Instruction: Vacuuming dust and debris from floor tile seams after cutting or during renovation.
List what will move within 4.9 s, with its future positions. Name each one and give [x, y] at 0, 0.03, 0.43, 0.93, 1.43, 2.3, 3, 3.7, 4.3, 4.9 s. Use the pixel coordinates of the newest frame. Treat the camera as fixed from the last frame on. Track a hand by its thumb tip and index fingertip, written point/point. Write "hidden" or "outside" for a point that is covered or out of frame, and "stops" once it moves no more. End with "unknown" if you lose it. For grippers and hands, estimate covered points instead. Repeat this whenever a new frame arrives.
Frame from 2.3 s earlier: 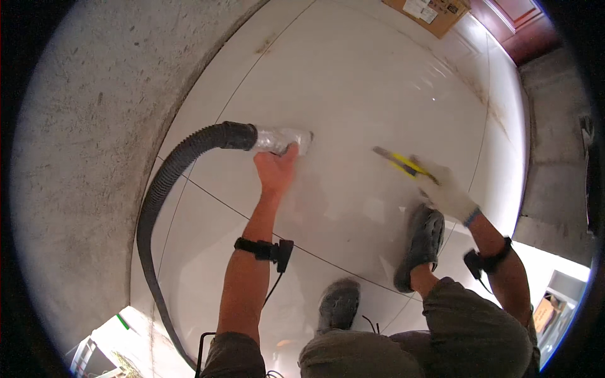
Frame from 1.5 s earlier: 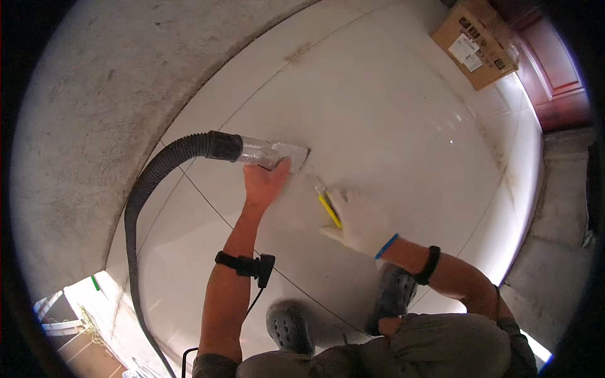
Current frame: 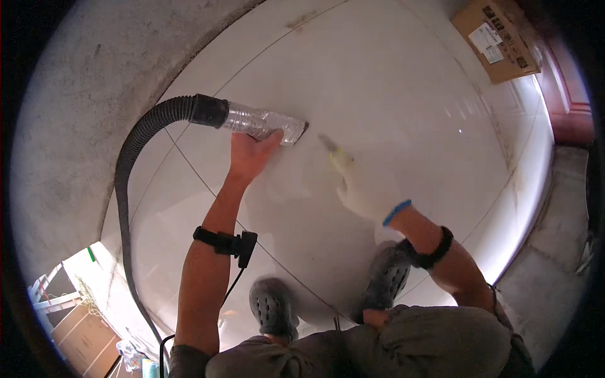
vacuum hose with taped nozzle: [257, 122] [259, 121] [255, 125] [196, 196] [299, 271] [377, 178] [401, 211] [469, 84] outside outside
yellow utility knife: [338, 156] [339, 149] [327, 167] [298, 212] [376, 158] [477, 248] [470, 265] [468, 283] [455, 286] [443, 288]
left hand: [278, 135]/[271, 127] [279, 134]/[272, 127] [279, 137]/[271, 129] [222, 199]/[217, 193] [306, 284]/[307, 271] [375, 195]/[376, 177] [407, 212]/[405, 209] [471, 93]/[465, 87] [399, 5]/outside outside
right hand: [343, 188]/[332, 161] [345, 183]/[336, 155] [332, 188]/[323, 159] [314, 226]/[300, 207] [383, 174]/[376, 149] [470, 251]/[486, 242] [458, 271]/[473, 269] [461, 283]/[471, 284] [442, 291]/[458, 288] [434, 295]/[448, 289]

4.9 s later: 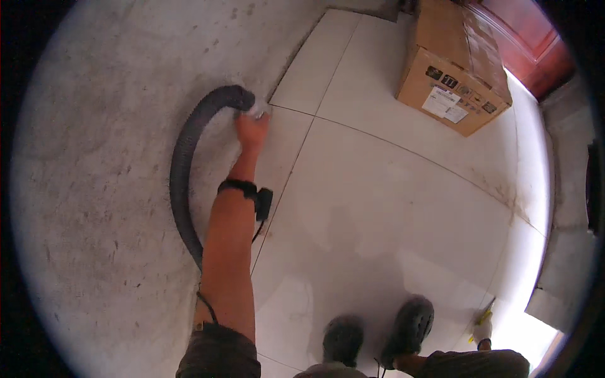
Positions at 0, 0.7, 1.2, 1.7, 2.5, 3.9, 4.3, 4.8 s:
vacuum hose with taped nozzle: [256, 106] [218, 253] [220, 234] [237, 239] [281, 168] [272, 120] [265, 171] [230, 234]
yellow utility knife: [485, 315] [494, 308] [496, 302] [492, 304] [487, 311] [428, 182] [342, 150] [300, 188]
left hand: [270, 116]/[259, 113] [231, 248]/[219, 245] [230, 230]/[224, 230] [249, 233]/[244, 235] [293, 160]/[290, 161] [284, 121]/[281, 129] [279, 166]/[277, 172] [242, 224]/[239, 225]
right hand: [477, 325]/[491, 312] [470, 322]/[480, 312] [473, 310]/[483, 300] [472, 310]/[481, 302] [478, 312]/[487, 307] [437, 196]/[436, 175] [344, 163]/[350, 151] [307, 202]/[299, 180]

